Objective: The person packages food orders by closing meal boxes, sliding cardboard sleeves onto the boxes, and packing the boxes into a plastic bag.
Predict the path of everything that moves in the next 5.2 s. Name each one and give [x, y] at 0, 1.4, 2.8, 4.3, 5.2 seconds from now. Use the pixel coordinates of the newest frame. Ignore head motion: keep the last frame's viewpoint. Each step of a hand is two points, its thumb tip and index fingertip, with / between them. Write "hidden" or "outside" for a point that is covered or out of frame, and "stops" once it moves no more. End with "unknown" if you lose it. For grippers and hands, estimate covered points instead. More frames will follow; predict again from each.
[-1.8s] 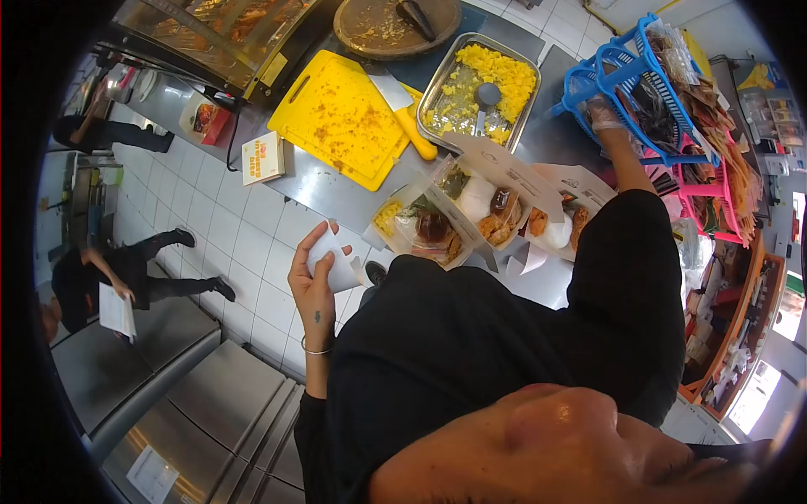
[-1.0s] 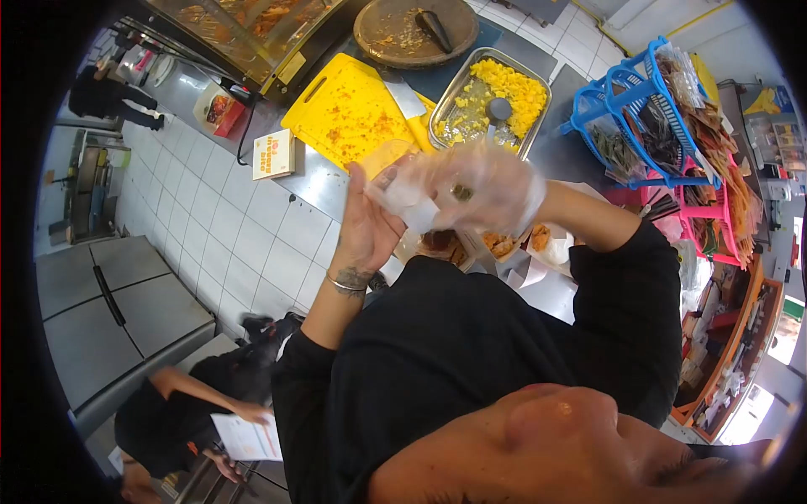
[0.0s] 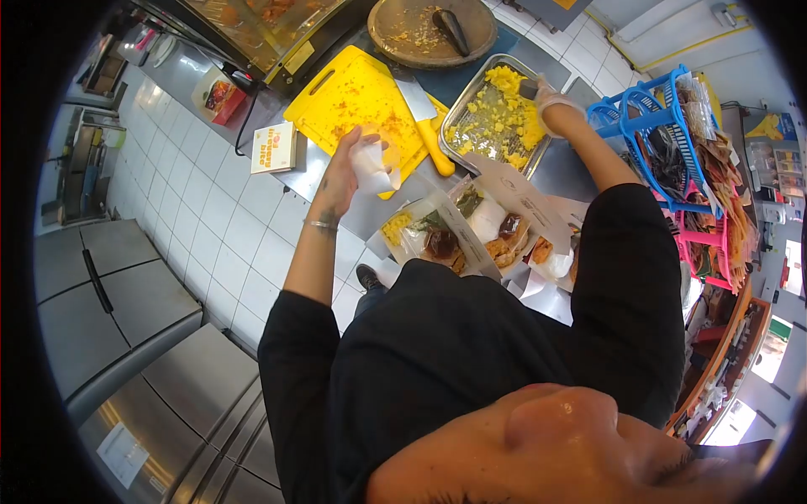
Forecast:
white paper receipt: [372, 171] [431, 129] [432, 120] [432, 129] [440, 151]
small clear plastic tub: [376, 155] hidden hidden hidden [436, 126]
gray serving scoop: [528, 88] hidden [498, 63] hidden [467, 132]
left hand: [355, 128]/[382, 138] [455, 129]/[448, 137] [466, 123]/[455, 137] [458, 119]/[448, 134] [445, 114]/[456, 128]
right hand: [542, 108]/[543, 86] [541, 102]/[546, 87] [498, 88]/[495, 80] [502, 96]/[503, 95] [478, 145]/[479, 132]

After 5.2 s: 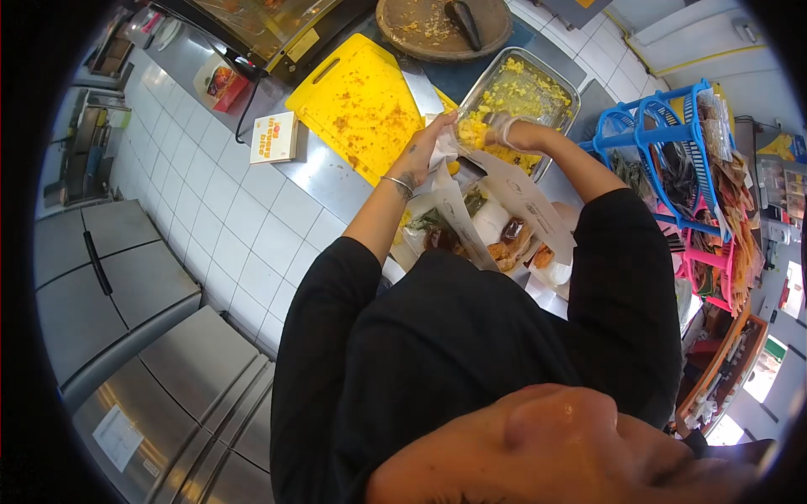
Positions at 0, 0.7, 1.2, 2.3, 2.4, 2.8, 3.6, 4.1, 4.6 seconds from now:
white paper receipt: [444, 150] [434, 141] [494, 133] [468, 138] [462, 139] [466, 144] [495, 191] [392, 245] [281, 305]
small clear plastic tub: [441, 123] [437, 107] [504, 91] [474, 100] [465, 100] [472, 107] [512, 149] [383, 208] [252, 276]
gray serving scoop: [474, 130] [500, 113] hidden [522, 104] stops
clear plastic lid: hidden hidden hidden hidden hidden hidden [558, 114] [399, 192] [265, 259]
left hand: [451, 112]/[462, 126] [439, 90]/[448, 105] [486, 64]/[520, 101] [446, 82]/[480, 91] [436, 84]/[471, 91] [442, 88]/[477, 97] [480, 111]/[525, 123] [356, 170]/[420, 163] [229, 255]/[276, 233]
right hand: [484, 145]/[487, 131] [496, 128]/[507, 128] [515, 100]/[532, 69] [596, 152]/[597, 151] [614, 162]/[617, 163] [620, 147]/[623, 147] [575, 139]/[579, 105] [404, 232]/[412, 164] [263, 274]/[252, 229]

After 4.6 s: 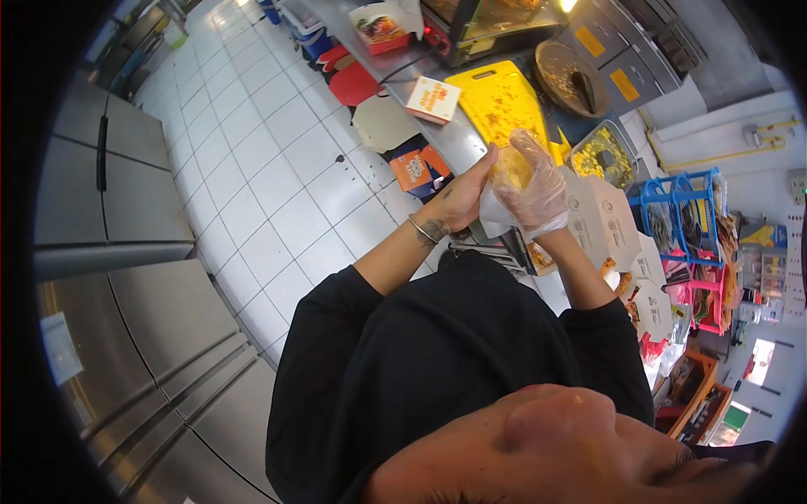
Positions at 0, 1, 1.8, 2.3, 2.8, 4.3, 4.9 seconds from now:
white paper receipt: [496, 214] hidden [528, 252] [567, 222] [464, 165] [387, 17] [400, 58]
small clear plastic tub: [512, 170] [475, 233] [569, 287] stops
clear plastic lid: [513, 166] [478, 233] [572, 286] hidden hidden hidden [571, 281]
left hand: [493, 142]/[521, 154] [469, 215]/[464, 221] [530, 250]/[536, 238] [573, 271]/[569, 213] [476, 180]/[448, 150] [381, 31]/[366, 6] [397, 51]/[401, 36]
right hand: [496, 179]/[516, 138] [486, 208]/[483, 226] [582, 289]/[569, 294] [604, 224]/[626, 211] [510, 239]/[511, 208] [441, 79]/[447, 62] [524, 280]/[526, 289]

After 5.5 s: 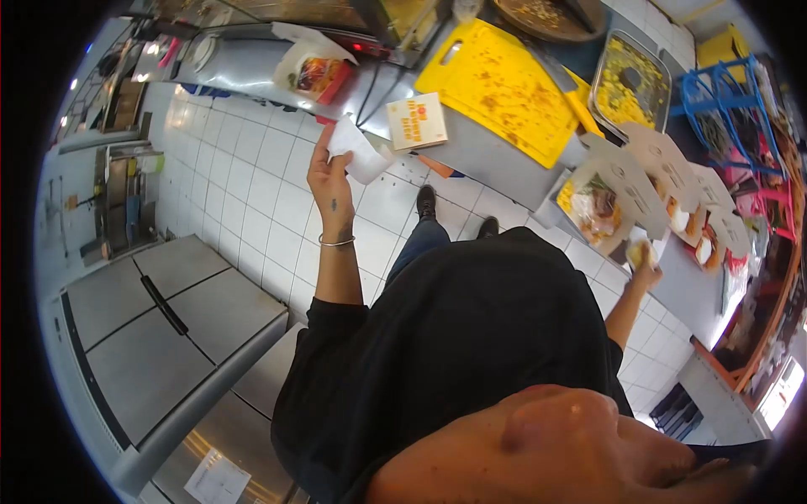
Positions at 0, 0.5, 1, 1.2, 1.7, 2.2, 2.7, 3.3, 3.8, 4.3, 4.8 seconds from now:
white paper receipt: [361, 150] [282, 149] [286, 166] [309, 156] [388, 158] [431, 147] [344, 131] [335, 117] stops
small clear plastic tub: [638, 255] [374, 103] [354, 90] stops
clear plastic lid: [638, 253] [371, 101] [352, 89] [350, 89] [356, 90] [356, 90] [356, 90] [356, 90] [356, 90] [356, 90] hidden
small white box with orange lettering: [416, 121] [416, 121] [416, 121] [416, 121] [456, 135] [496, 163] [480, 150] [469, 139] [468, 139] [457, 132] [457, 132]
left hand: [348, 154]/[331, 125] [273, 154]/[267, 130] [275, 168]/[275, 144] [299, 158]/[306, 131] [375, 163]/[396, 133] [421, 159]/[435, 129] [339, 128]/[338, 108] [328, 106]/[304, 98] [328, 114]/[322, 102] [311, 140]/[292, 135] [541, 220]/[535, 195]
right hand: [647, 243]/[649, 258] [366, 100]/[379, 86] [339, 83]/[354, 71] [341, 87]/[350, 72] [430, 157]/[456, 113] [489, 191]/[503, 138] [457, 176]/[485, 127] [439, 149]/[475, 117] [432, 149]/[472, 120] [623, 218]/[632, 221] [658, 264]/[676, 262]

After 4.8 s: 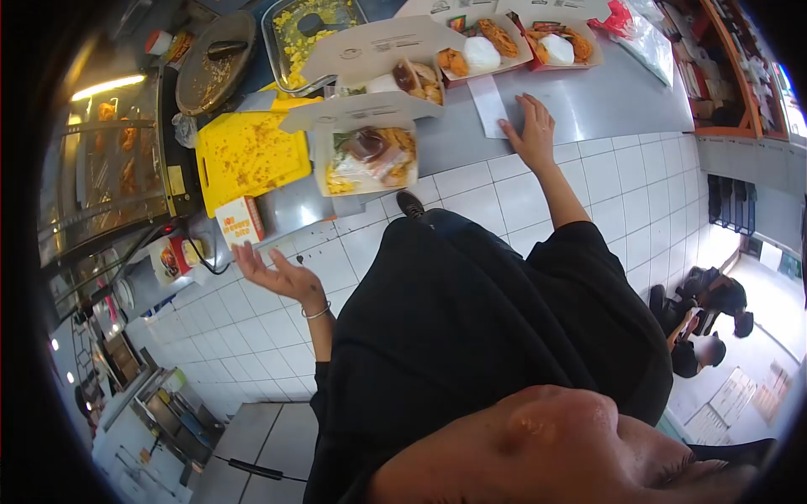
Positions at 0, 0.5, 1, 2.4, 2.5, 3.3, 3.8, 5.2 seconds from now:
left hand: [272, 252]/[241, 249] [490, 187]/[489, 176] [503, 107]/[494, 99] stops
right hand: [503, 121]/[520, 97] [519, 117]/[523, 91] [531, 111]/[524, 93] [530, 111]/[523, 94] [533, 108]/[525, 93] outside outside [556, 19]/[559, 15]

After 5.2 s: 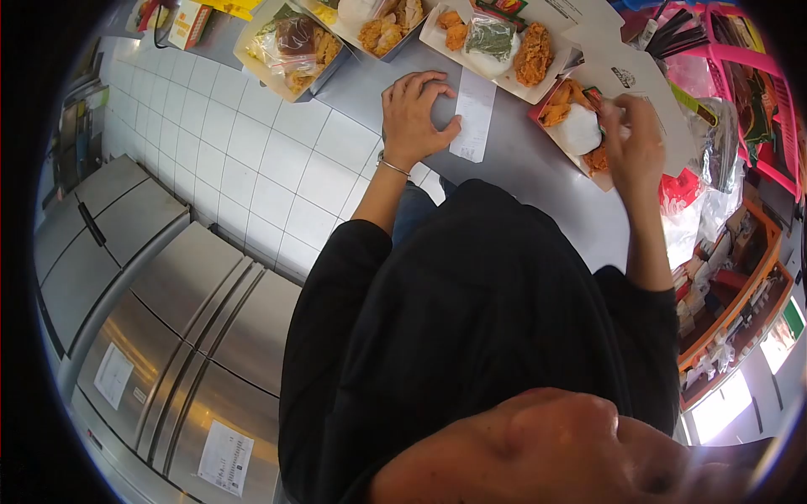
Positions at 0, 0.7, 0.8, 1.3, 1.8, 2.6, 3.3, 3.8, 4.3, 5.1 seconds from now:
red meal box with fried chicken and rice: [579, 130] [579, 130] [579, 130] [580, 128] [601, 207] [606, 218] stops
red meal box with fried chicken and rice: [493, 47] [493, 47] [493, 47] [493, 47] [493, 47] [520, 76] [530, 69] stops
clear sachet of green seasoning: [490, 37] [490, 37] [490, 37] [490, 37] [490, 37] [514, 69] [506, 50] stops
clear sachet of green seasoning: hidden [594, 109] [594, 109] [594, 109] [615, 194] [615, 207] stops
left hand: [455, 118]/[450, 96] [458, 118]/[456, 92] [464, 121]/[468, 91] [469, 127]/[481, 97] [470, 127]/[478, 95] [465, 125]/[469, 92] [468, 136]/[480, 102] [470, 129]/[469, 98] [559, 209]/[564, 183] [439, 128]/[394, 113]
right hand: [608, 106]/[619, 107] [571, 198]/[574, 195] [609, 203]/[615, 200] [621, 171]/[627, 161] [635, 239]/[642, 232] [559, 128]/[580, 106] [545, 180]/[556, 166] [451, 340]/[454, 342] [440, 355]/[432, 353] [668, 319]/[673, 313]

